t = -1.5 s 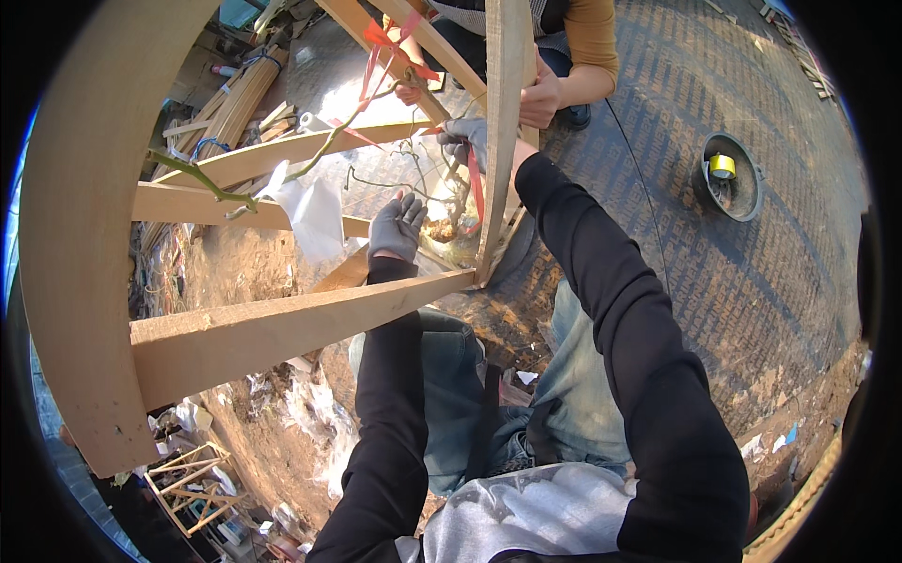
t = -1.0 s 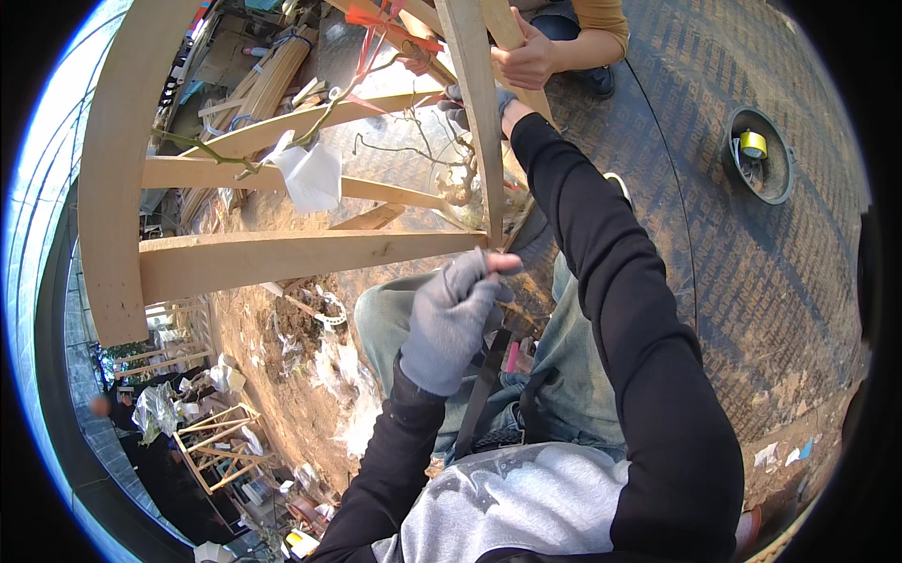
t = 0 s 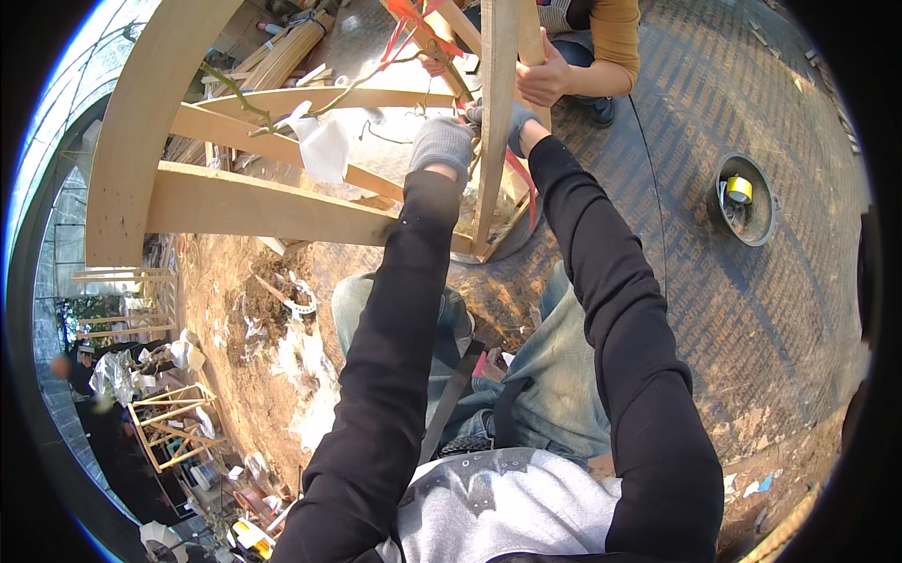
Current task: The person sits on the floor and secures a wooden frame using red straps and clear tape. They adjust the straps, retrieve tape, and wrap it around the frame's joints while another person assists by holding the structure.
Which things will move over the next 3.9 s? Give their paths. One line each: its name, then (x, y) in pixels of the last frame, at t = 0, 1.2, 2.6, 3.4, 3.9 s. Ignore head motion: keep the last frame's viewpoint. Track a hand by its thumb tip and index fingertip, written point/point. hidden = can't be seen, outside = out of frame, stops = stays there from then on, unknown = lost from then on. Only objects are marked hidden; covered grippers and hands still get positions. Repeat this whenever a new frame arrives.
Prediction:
red plastic strap: (516, 166) (483, 89) (475, 142) (458, 149) (453, 156)
left hand: (471, 130)/(464, 138) (465, 93)/(453, 91) (472, 307)/(483, 277) (310, 235)/(323, 235) (436, 166)/(456, 172)
right hand: (472, 107)/(471, 108) (474, 120)/(472, 115) (466, 116)/(458, 126) (453, 127)/(449, 141) (479, 115)/(477, 121)

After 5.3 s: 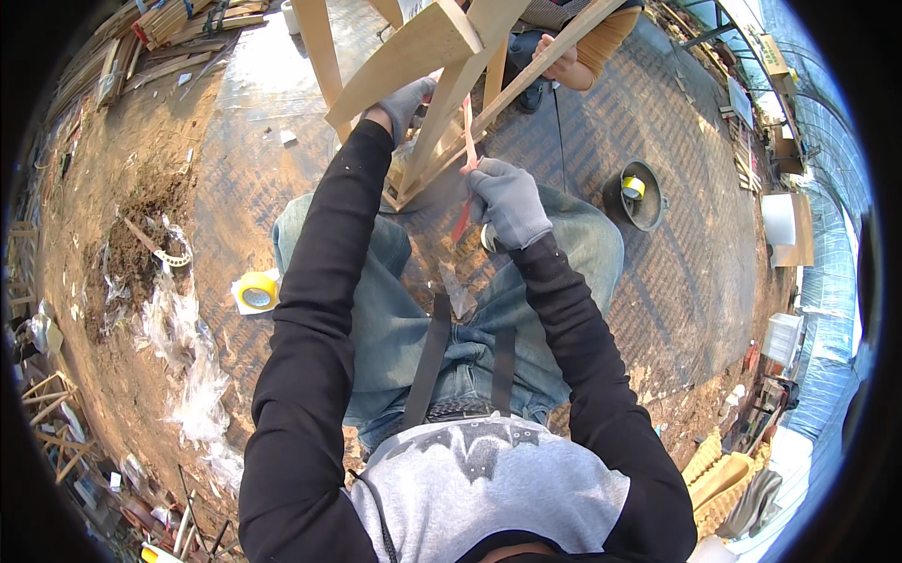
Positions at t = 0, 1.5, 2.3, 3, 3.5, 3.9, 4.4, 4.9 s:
red plastic strap: (469, 152) (395, 126) (423, 118) (426, 137) (428, 151) (436, 147) (435, 116) (430, 117)
left hand: (426, 89)/(434, 87) (397, 98)/(407, 110) (414, 90)/(424, 100) (421, 108)/(416, 99) (414, 123)/(406, 110) (423, 106)/(427, 93) (436, 104)/(431, 104) (429, 99)/(435, 96)
right hand: (473, 173)/(461, 185) (403, 124)/(383, 169) (457, 100)/(450, 95) (437, 87)/(438, 76) (430, 91)/(435, 83) (436, 89)/(437, 82) (451, 103)/(451, 93) (452, 98)/(447, 91)

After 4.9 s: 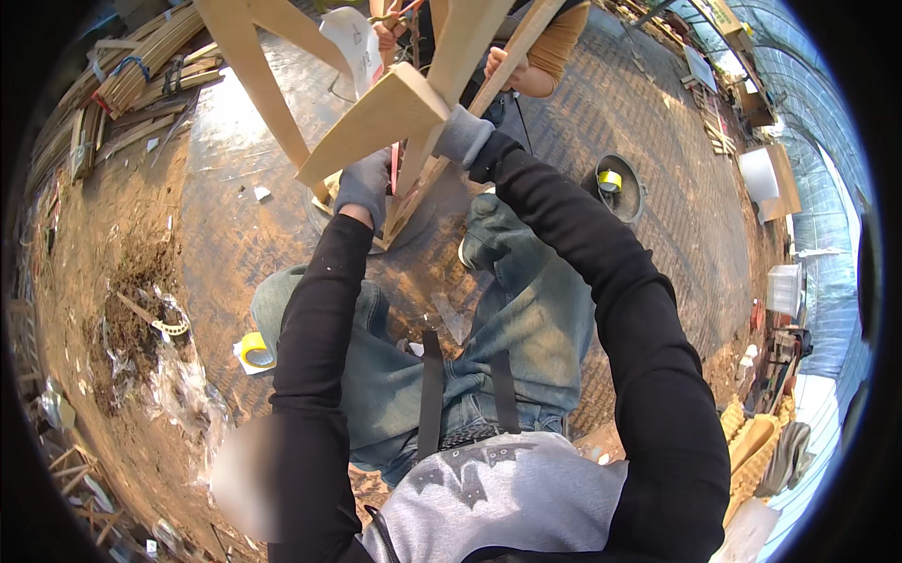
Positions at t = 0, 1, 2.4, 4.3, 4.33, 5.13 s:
left hand: (391, 146)/(396, 141) (394, 158)/(403, 163) (390, 155)/(392, 154) (396, 142)/(398, 139) (395, 142)/(396, 138) (388, 139)/(390, 140)
right hand: (413, 140)/(407, 134) (439, 139)/(431, 137) (426, 122)/(422, 109) (413, 144)/(418, 140) stops

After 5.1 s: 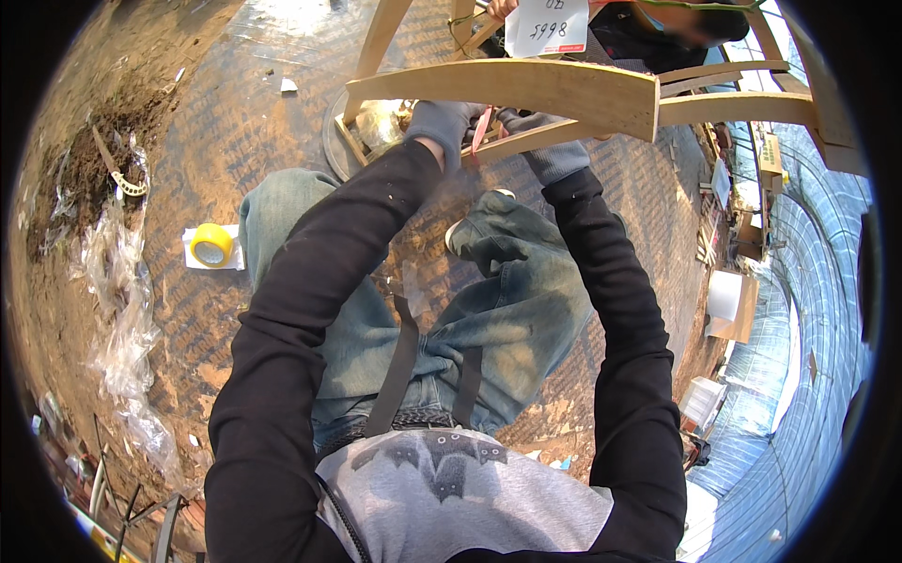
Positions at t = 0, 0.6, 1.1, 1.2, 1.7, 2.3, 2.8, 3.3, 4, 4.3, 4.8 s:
left hand: (486, 99)/(486, 101) (484, 102)/(484, 104) (493, 107)/(474, 103) (494, 105)/(476, 104) (496, 102)/(486, 106) (498, 102)/(483, 104) (498, 107)/(482, 105) (486, 102)/(491, 110) (493, 103)/(488, 109) (497, 106)/(496, 110) (493, 119)/(490, 122)
right hand: (503, 121)/(504, 120) (503, 122)/(500, 109) (502, 111)/(500, 100) (501, 112)/(502, 103) (504, 111)/(508, 104) (502, 112)/(505, 102) (510, 107)/(512, 95) (510, 112)/(506, 98) stops

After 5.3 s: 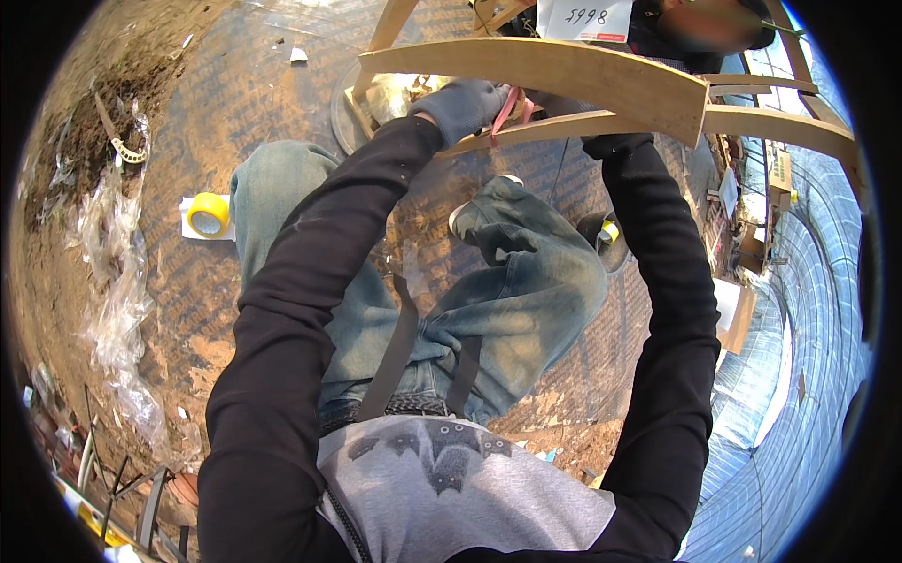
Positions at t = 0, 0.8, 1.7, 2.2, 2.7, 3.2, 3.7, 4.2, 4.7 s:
red plastic strap: (507, 110) (509, 118) (500, 115) (505, 113) (501, 120) (545, 116) stops
left hand: (518, 100)/(508, 97) (502, 108)/(502, 98) (473, 105)/(474, 105) (506, 96)/(509, 100) (497, 96)/(492, 89) (448, 117)/(436, 114) (480, 361)/(476, 356) (481, 343)/(470, 343) (423, 263)/(453, 299)
right hand: (550, 92)/(552, 80) (552, 101)/(554, 89) (558, 95)/(556, 87) (526, 105)/(529, 92) (505, 113)/(505, 98) (592, 165)/(574, 174) (566, 303)/(542, 265) (517, 278)/(505, 261) (411, 368)/(404, 346)

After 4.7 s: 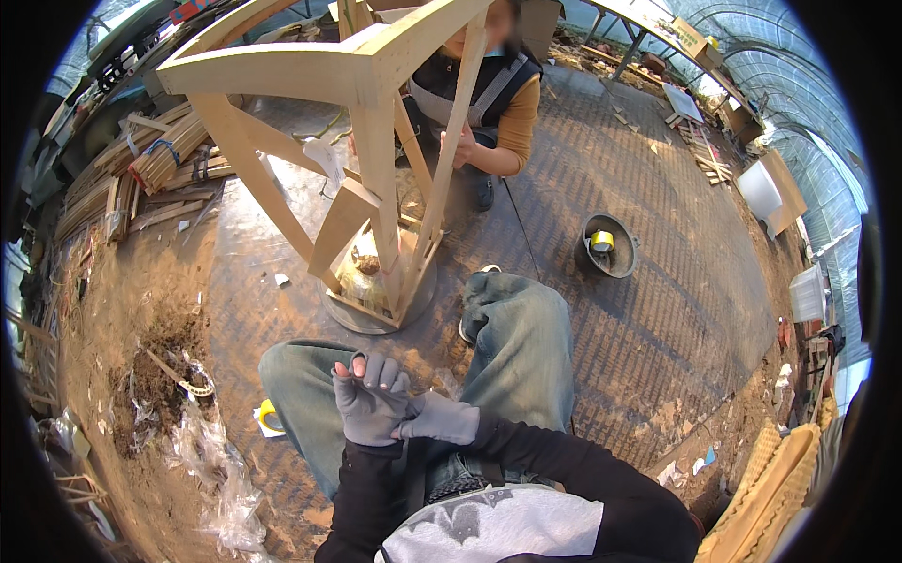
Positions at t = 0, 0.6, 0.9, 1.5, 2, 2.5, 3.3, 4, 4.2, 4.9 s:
left hand: (335, 365)/(360, 376) (374, 355)/(392, 364) (295, 436)/(313, 439) (301, 407)/(299, 411) (342, 480)/(347, 483) (308, 440)/(312, 438) (342, 302)/(334, 306) (388, 277)/(371, 278) (352, 290)/(337, 296) (339, 307)/(324, 316)
right hand: (393, 439)/(395, 429) (412, 432)/(399, 424) (502, 302)/(498, 298) (528, 282)/(524, 269) (386, 310)/(387, 311) (461, 309)/(442, 299) (491, 508)/(495, 510) (500, 495)/(507, 485) (509, 491)/(515, 481) (520, 494)/(519, 491)

